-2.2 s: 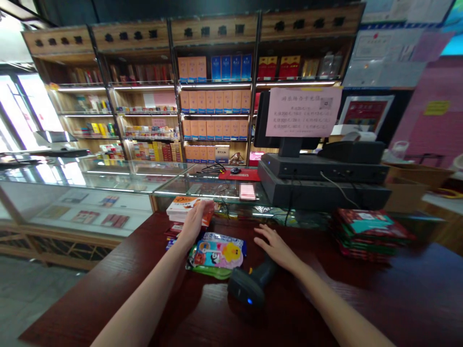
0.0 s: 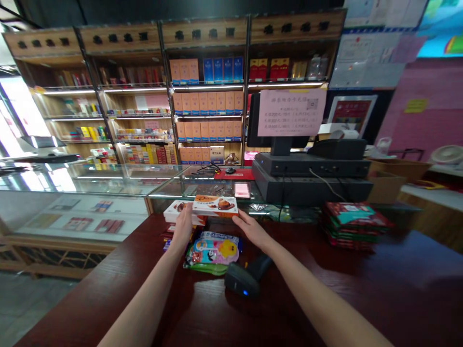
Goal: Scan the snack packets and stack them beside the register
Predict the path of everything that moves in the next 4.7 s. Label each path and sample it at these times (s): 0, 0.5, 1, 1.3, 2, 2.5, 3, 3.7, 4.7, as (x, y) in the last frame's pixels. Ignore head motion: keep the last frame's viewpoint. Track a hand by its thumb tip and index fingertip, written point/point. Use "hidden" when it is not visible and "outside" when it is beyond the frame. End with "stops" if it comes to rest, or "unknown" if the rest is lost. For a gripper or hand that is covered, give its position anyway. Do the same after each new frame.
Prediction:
white and orange Dove chocolate box: (215, 205) (241, 211) (248, 213) (250, 213) (247, 212) (245, 216) (242, 223) (237, 220) (237, 218)
left hand: (190, 203)/(200, 205) (214, 213)/(219, 208) (226, 224)/(226, 213) (225, 229)/(226, 216) (217, 227)/(221, 211) (223, 228)/(229, 219) (226, 229)/(230, 222) (230, 228)/(231, 216) (226, 225)/(229, 218)
right hand: (232, 216)/(229, 207) (261, 223)/(257, 215) (272, 223)/(266, 220) (274, 226)/(270, 219) (272, 233)/(269, 221) (270, 232)/(266, 224) (268, 233)/(263, 225) (258, 239)/(250, 228) (259, 240)/(248, 230)

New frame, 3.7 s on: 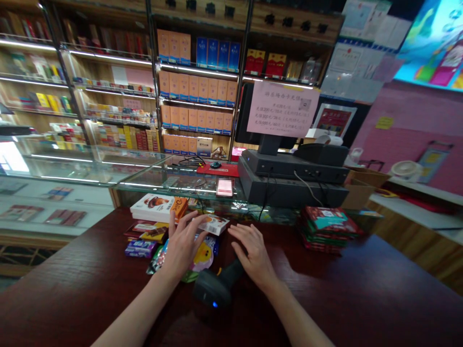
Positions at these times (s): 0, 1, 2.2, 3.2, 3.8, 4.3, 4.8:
black handheld barcode scanner: (218, 285) (218, 285) (219, 287) (239, 261) (253, 251) (253, 251) (233, 278)
right hand: (235, 243)/(228, 231) (236, 243)/(225, 233) (244, 288)/(223, 258) (250, 270)/(240, 248) (261, 265)/(254, 244) (262, 266)/(256, 246) (247, 290)/(235, 261)

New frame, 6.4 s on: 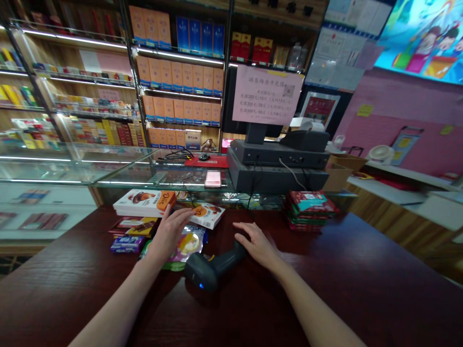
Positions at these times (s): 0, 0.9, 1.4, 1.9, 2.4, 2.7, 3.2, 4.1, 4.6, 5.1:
white and orange Dove chocolate box: (203, 213) (221, 221) (218, 213) (216, 204) (217, 204) (219, 203) (228, 202) (257, 219) (256, 220) (264, 221)
left hand: (188, 220)/(196, 213) (193, 223)/(202, 215) (185, 217)/(191, 206) (186, 218)/(181, 196) (194, 224)/(187, 199) (195, 222)/(191, 200) (203, 215)/(200, 204) (235, 229)/(239, 214) (239, 232)/(243, 223) (244, 236)/(249, 221)
right hand: (236, 235)/(232, 225) (243, 224)/(243, 213) (244, 224)/(243, 209) (242, 226)/(245, 205) (244, 227)/(245, 206) (246, 226)/(247, 205) (255, 227)/(254, 207) (275, 231)/(274, 218) (272, 237)/(274, 223) (263, 241)/(256, 220)

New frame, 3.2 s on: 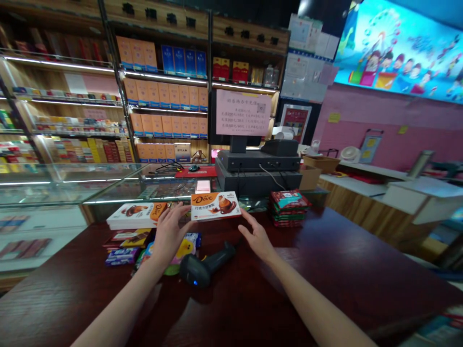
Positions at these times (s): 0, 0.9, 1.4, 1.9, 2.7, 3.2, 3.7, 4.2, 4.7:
white and orange Dove chocolate box: (215, 205) (243, 219) (243, 221) (249, 221) stops
left hand: (194, 219)/(191, 210) (225, 231)/(228, 217) (229, 234)/(232, 225) (234, 237)/(238, 222) (240, 244)/(241, 225) (249, 249)/(242, 239) (235, 247)/(222, 240) (224, 240)/(211, 235) (226, 237)/(220, 231)
right hand: (241, 225)/(239, 208) (262, 229)/(260, 218) (259, 235)/(261, 223) (251, 239)/(243, 221) (250, 238)/(244, 223) (251, 239)/(245, 225) (251, 239)/(245, 226) (252, 238)/(245, 230) (249, 237)/(243, 225)

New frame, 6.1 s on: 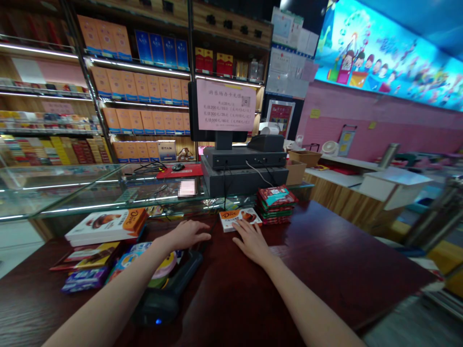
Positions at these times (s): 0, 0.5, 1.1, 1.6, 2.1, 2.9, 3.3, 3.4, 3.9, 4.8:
white and orange Dove chocolate box: (106, 224) (106, 224) (106, 224) (106, 224) (109, 225) (109, 225) (110, 224) (111, 224) (112, 224) (164, 211)
left hand: (210, 236)/(211, 230) (200, 231)/(202, 224) (173, 230)/(179, 223) (144, 229)/(149, 222) (113, 232)/(116, 223) (92, 233)/(66, 223) (87, 234)/(63, 226) (86, 234)/(63, 226) (72, 233)/(61, 226) (132, 241)/(137, 224)
right hand: (236, 238)/(232, 224) (236, 238)/(231, 225) (232, 238)/(227, 227) (218, 235)/(213, 225) (186, 236)/(181, 226) (143, 234)/(142, 219) (131, 235)/(136, 215) (129, 236)/(135, 216) (134, 236)/(137, 215) (191, 232)/(186, 211)

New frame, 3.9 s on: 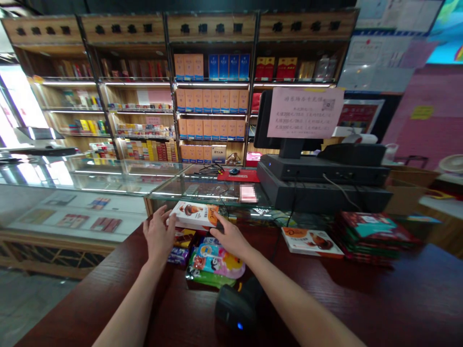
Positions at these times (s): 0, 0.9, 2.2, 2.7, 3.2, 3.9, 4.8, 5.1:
white and orange Dove chocolate box: (195, 214) (235, 213) (241, 231) (236, 237) (235, 236) (226, 232) (219, 227) (219, 226)
left hand: (173, 215)/(167, 208) (211, 233)/(214, 219) (220, 244)/(233, 239) (229, 248)/(238, 239) (241, 248)/(240, 231) (220, 237)/(221, 231) (212, 234)/(216, 228) (210, 232)/(216, 225)
right hand: (212, 230)/(212, 211) (262, 241)/(257, 218) (264, 245)/(261, 227) (260, 249)/(252, 234) (248, 251)/(242, 237) (251, 247)/(245, 228) (258, 302)/(237, 279) (255, 302)/(237, 285)

